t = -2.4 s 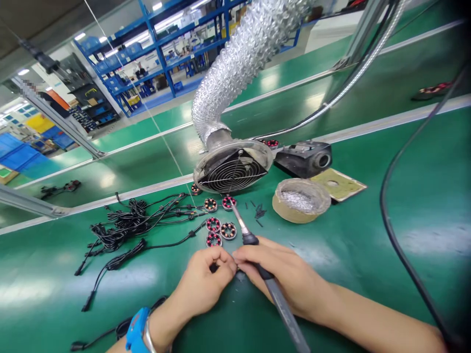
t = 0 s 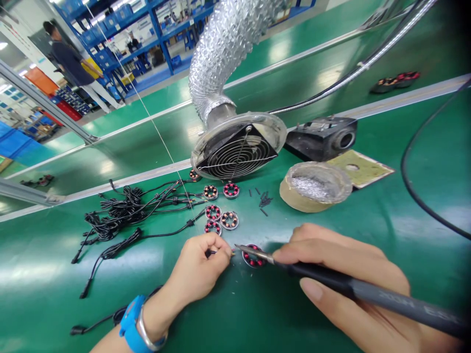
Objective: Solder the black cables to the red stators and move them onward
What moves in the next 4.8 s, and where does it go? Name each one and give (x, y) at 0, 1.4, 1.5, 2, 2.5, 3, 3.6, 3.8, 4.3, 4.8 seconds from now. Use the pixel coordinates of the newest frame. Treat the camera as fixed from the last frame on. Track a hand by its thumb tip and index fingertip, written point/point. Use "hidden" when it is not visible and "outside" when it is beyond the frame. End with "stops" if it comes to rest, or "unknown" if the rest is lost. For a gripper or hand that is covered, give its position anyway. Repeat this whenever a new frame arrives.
soldering iron: (339, 282) (287, 273) (283, 274) (305, 276) (347, 289) (344, 296) (318, 280) (283, 288) (283, 290) (284, 277)
coiled black cable: (125, 313) (116, 318) (115, 317) (121, 316) (123, 315) (124, 314) (122, 315) (119, 319) stops
thin solder wire: (152, 118) (141, 116) (135, 116) (135, 116) (140, 120) (141, 121) (138, 118) (130, 108) (123, 103) (130, 114)
left hand: (228, 251)/(229, 260) (232, 254)/(227, 264) (232, 254)/(228, 263) (231, 251)/(228, 261) (232, 252)/(229, 263) (235, 251)/(230, 262) (237, 250)/(229, 264) (236, 253)/(227, 267) (239, 254)/(230, 272) (237, 252)/(229, 267)
right hand: (300, 276)/(279, 265) (250, 258)/(236, 249) (251, 256)/(236, 247) (264, 248)/(245, 237) (305, 277)/(282, 272) (309, 280)/(280, 274) (274, 255)/(253, 245) (254, 259)/(235, 265) (253, 264)/(233, 266) (257, 264)/(242, 261)

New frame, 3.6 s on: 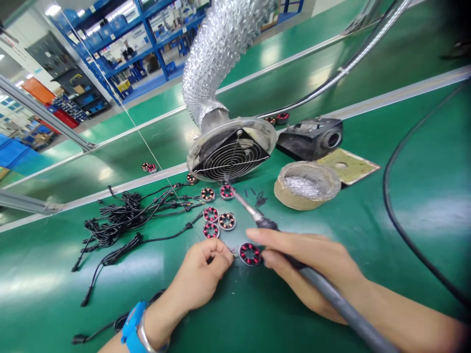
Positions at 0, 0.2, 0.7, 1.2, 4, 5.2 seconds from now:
soldering iron: (309, 275) (279, 285) (279, 287) (280, 274) (335, 266) (267, 277)
coiled black cable: (124, 320) (121, 324) (118, 327) (120, 324) (127, 318) (140, 316)
thin solder wire: (135, 126) (127, 117) (121, 114) (127, 123) (133, 125) (132, 108)
left hand: (235, 251)/(228, 265) (234, 254)/(226, 268) (236, 254)/(230, 272) (235, 253)/(228, 268) (233, 249)/(228, 264) (241, 296)/(250, 293)
right hand: (269, 253)/(248, 244) (250, 258)/(232, 265) (250, 263)/(230, 265) (254, 264)/(240, 261) (287, 243)/(280, 241) (250, 261)/(238, 270)

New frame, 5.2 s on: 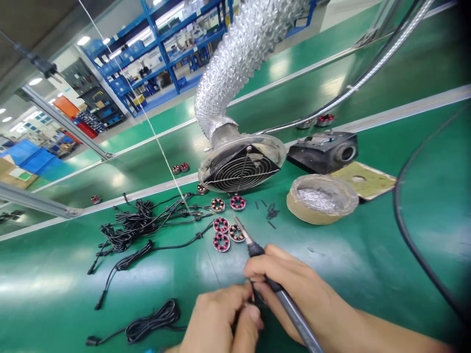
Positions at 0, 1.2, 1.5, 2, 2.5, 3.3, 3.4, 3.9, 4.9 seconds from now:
soldering iron: (280, 292) (329, 231) (351, 255) (298, 271) (295, 289) (290, 292) (290, 292) (285, 291) (284, 290)
coiled black cable: (153, 322) hidden hidden (144, 336) stops
red stator: (184, 168) (158, 166) (260, 267) (273, 264) (266, 280) (258, 281) (257, 279) (263, 277) (265, 277)
coiled black cable: (134, 257) (134, 257) (134, 257) (130, 264) (127, 268) (133, 260) (135, 259) (138, 257) (140, 257)
thin solder wire: (151, 126) (158, 137) (179, 152) (146, 190) (128, 123) (153, 135) (148, 138) (147, 132) (147, 140)
left hand: (253, 311)/(263, 309) (171, 172)/(165, 173) (279, 287)/(250, 259) (187, 228)/(197, 220) (225, 284)/(231, 294) (251, 277)/(245, 290) (256, 286)/(246, 297) (252, 277)/(242, 287) (246, 271)/(235, 281)
right hand: (262, 275)/(249, 283) (307, 236)/(296, 230) (308, 237)/(298, 234) (288, 263)/(264, 251) (286, 289)/(254, 265) (267, 283)/(255, 272) (266, 282)/(254, 273) (258, 283)/(254, 268) (261, 286)/(252, 266)

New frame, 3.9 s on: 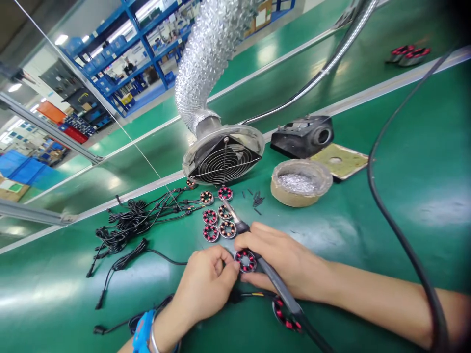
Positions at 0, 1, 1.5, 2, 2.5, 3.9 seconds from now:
red stator: (245, 261) (247, 261) (246, 260) (246, 261) (246, 261) (228, 267)
coiled black cable: (130, 256) (132, 256) (131, 256) (131, 257) (128, 259) (128, 278)
thin solder wire: (127, 133) (127, 141) (124, 136) (131, 130) (142, 119) (111, 104)
left hand: (239, 262)/(231, 273) (232, 258)/(224, 268) (245, 275)/(237, 285) (238, 261)/(226, 270) (212, 243)/(209, 255) (229, 267)/(231, 277)
right hand: (246, 268)/(240, 254) (249, 270)/(238, 253) (244, 267)/(238, 252) (246, 271)/(238, 253) (247, 269)/(238, 253) (238, 265)/(232, 260)

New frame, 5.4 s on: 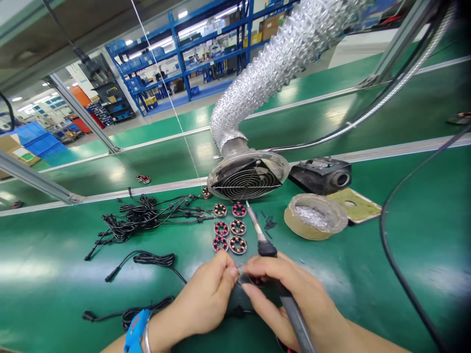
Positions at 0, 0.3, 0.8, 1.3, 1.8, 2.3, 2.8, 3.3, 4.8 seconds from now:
soldering iron: (285, 294) (272, 308) (281, 289) (285, 283) (333, 280) (332, 266) (332, 270) (331, 288) (283, 294)
red stator: (246, 278) hidden hidden hidden (261, 270) (261, 270) (261, 270) (261, 270) hidden
coiled black cable: (154, 259) (153, 259) (156, 258) (159, 256) (160, 255) stops
thin solder wire: (175, 113) (170, 119) (175, 116) (165, 125) (166, 139) (168, 145) stops
left hand: (237, 268)/(234, 283) (239, 282)/(246, 289) (242, 277)/(239, 287) (247, 270)/(240, 283) (240, 267)/(235, 277) (239, 268)/(235, 278) (239, 267)/(235, 277) (238, 269)/(236, 279) (245, 264)/(237, 281)
right hand: (251, 286)/(245, 277) (246, 287)/(235, 290) (258, 270)/(243, 262) (254, 266)/(248, 265) (286, 265)/(268, 246) (291, 261)/(282, 265) (293, 265)/(282, 269) (297, 278)/(279, 281) (255, 272)/(240, 270)

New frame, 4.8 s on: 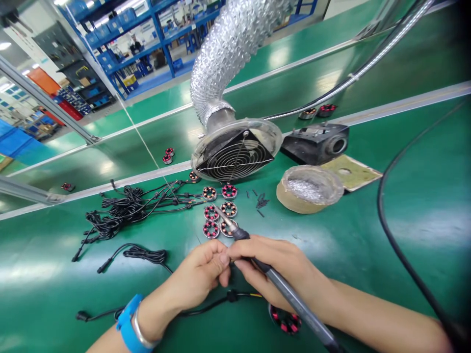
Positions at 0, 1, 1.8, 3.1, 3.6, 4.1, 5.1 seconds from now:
soldering iron: (274, 279) (296, 275) (342, 283) (285, 294) (281, 299) (283, 280) (346, 288)
left hand: (234, 251)/(227, 268) (237, 256)/(228, 269) (235, 260)/(232, 273) (238, 260)/(230, 278) (242, 261)/(231, 277) (239, 256)/(226, 273) (232, 257)/(227, 271)
right hand: (245, 259)/(228, 259) (258, 253)/(237, 249) (302, 283)/(281, 284) (251, 268)/(234, 271) (252, 274)/(232, 276) (257, 266)/(240, 266) (297, 276)/(276, 270)

